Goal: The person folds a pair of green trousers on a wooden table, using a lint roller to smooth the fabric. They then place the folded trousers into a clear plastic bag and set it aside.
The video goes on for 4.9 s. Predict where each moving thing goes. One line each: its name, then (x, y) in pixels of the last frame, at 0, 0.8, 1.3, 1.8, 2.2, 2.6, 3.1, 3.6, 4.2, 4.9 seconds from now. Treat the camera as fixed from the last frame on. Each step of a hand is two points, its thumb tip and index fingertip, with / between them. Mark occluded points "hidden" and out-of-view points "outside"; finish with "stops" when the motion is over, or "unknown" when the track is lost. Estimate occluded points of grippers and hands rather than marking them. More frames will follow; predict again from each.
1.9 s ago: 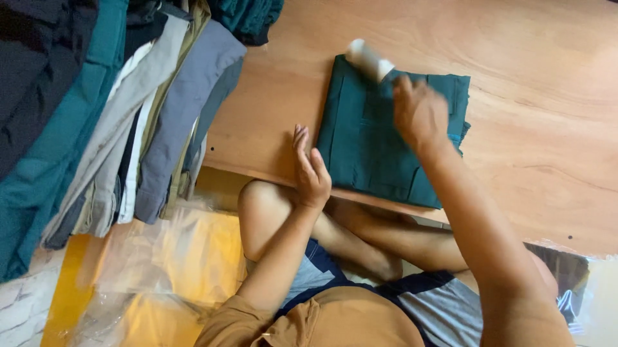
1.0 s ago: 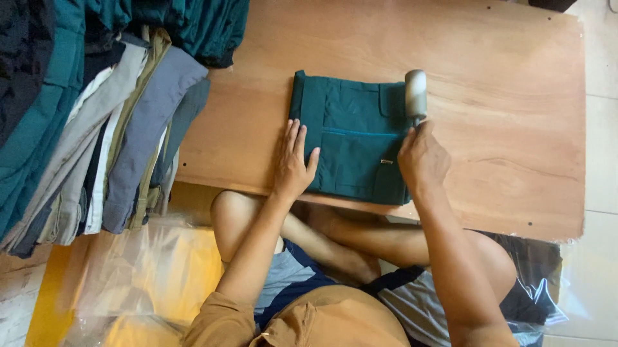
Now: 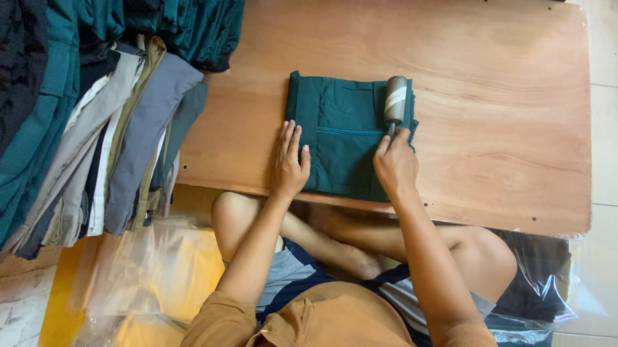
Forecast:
green zippered garment: (350, 137) (350, 137) (350, 137) (350, 137) (350, 137) (350, 130) (336, 130) (324, 124) (389, 135) (387, 136)
left hand: (307, 147)/(300, 127) (299, 143)/(297, 124) (277, 151)/(280, 143) (279, 156)/(280, 147) (367, 161)/(365, 154) (380, 137)/(358, 124) (306, 105)/(303, 87) (233, 83)/(243, 70) (313, 129)/(302, 110) (420, 152)/(401, 119)
right hand: (387, 137)/(395, 132) (360, 197)/(379, 182) (335, 223)/(337, 216) (360, 184)/(371, 183) (397, 150)/(412, 153) (365, 139)/(374, 143) (397, 137)/(417, 147) (421, 123)/(441, 125) (464, 139)/(478, 140) (418, 143)/(432, 145)

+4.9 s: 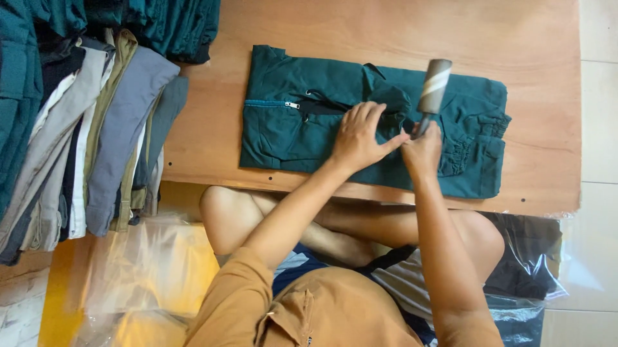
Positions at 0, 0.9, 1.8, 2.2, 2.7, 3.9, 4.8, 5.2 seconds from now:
left hand: (404, 140)/(384, 106) (356, 106)/(354, 106) (353, 117)/(346, 115) (345, 118)/(346, 109) (357, 132)/(346, 108) (290, 144)/(258, 110) (257, 133)/(249, 107) (254, 132)/(250, 108)
right hand: (404, 130)/(418, 131) (392, 127)/(412, 118) (378, 127)/(381, 123) (409, 155)/(425, 149) (459, 141)/(484, 136) (299, 119)/(301, 113) (368, 168)/(378, 166) (310, 192)/(322, 185)

